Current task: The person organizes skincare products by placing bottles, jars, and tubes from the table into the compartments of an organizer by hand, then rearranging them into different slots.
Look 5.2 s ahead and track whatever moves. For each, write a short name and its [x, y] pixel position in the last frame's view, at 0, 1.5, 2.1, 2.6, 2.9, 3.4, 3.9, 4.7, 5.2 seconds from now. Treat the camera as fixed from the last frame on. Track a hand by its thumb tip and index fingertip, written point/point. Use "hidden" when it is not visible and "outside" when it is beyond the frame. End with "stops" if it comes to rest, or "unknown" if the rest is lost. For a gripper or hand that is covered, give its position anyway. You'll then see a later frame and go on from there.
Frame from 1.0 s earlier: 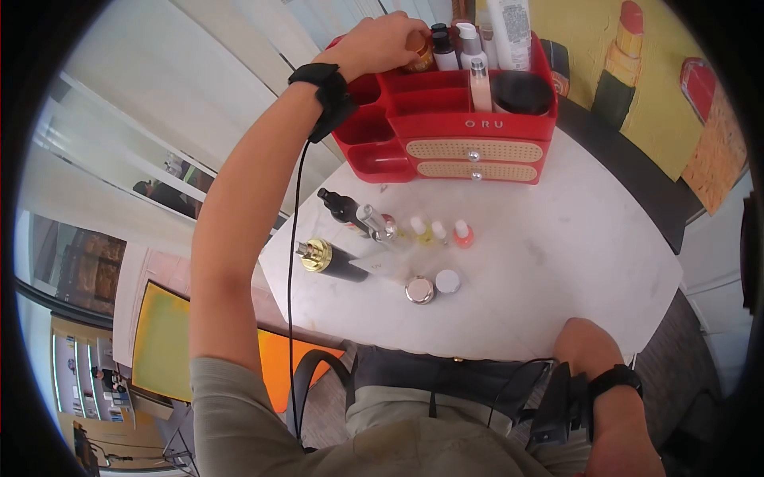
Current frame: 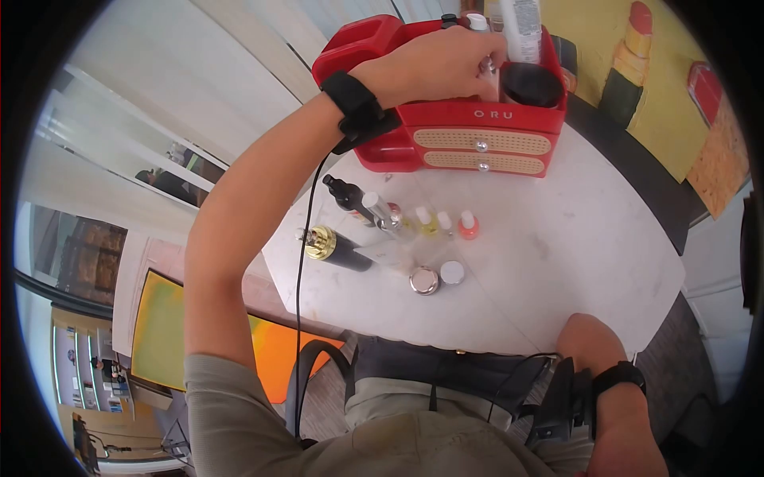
peach foundation bottle: [488, 81] hidden [481, 258] stops
round jar with black lid: [531, 85] [531, 85] [538, 88] [538, 85] [537, 74] [569, 237] [544, 290] [537, 292] [538, 292]

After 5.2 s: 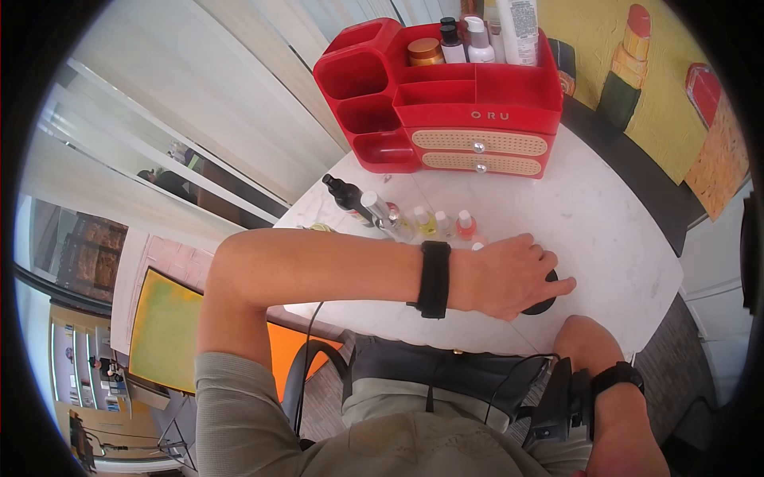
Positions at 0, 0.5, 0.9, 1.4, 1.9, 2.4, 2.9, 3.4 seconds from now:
round jar with black lid: [535, 292] [559, 233] [512, 66] [533, 83] [527, 88] stops
left hand: [513, 308]/[555, 284] [533, 250]/[587, 218] [518, 89]/[515, 43] [548, 117]/[533, 66] [513, 106]/[524, 42] [398, 414]/[432, 395] [449, 408]/[464, 403] [211, 358]/[212, 349]
right hand: outside outside outside [597, 463]/[598, 470] [591, 476]/outside outside outside/[447, 429] [390, 262]/[416, 234]

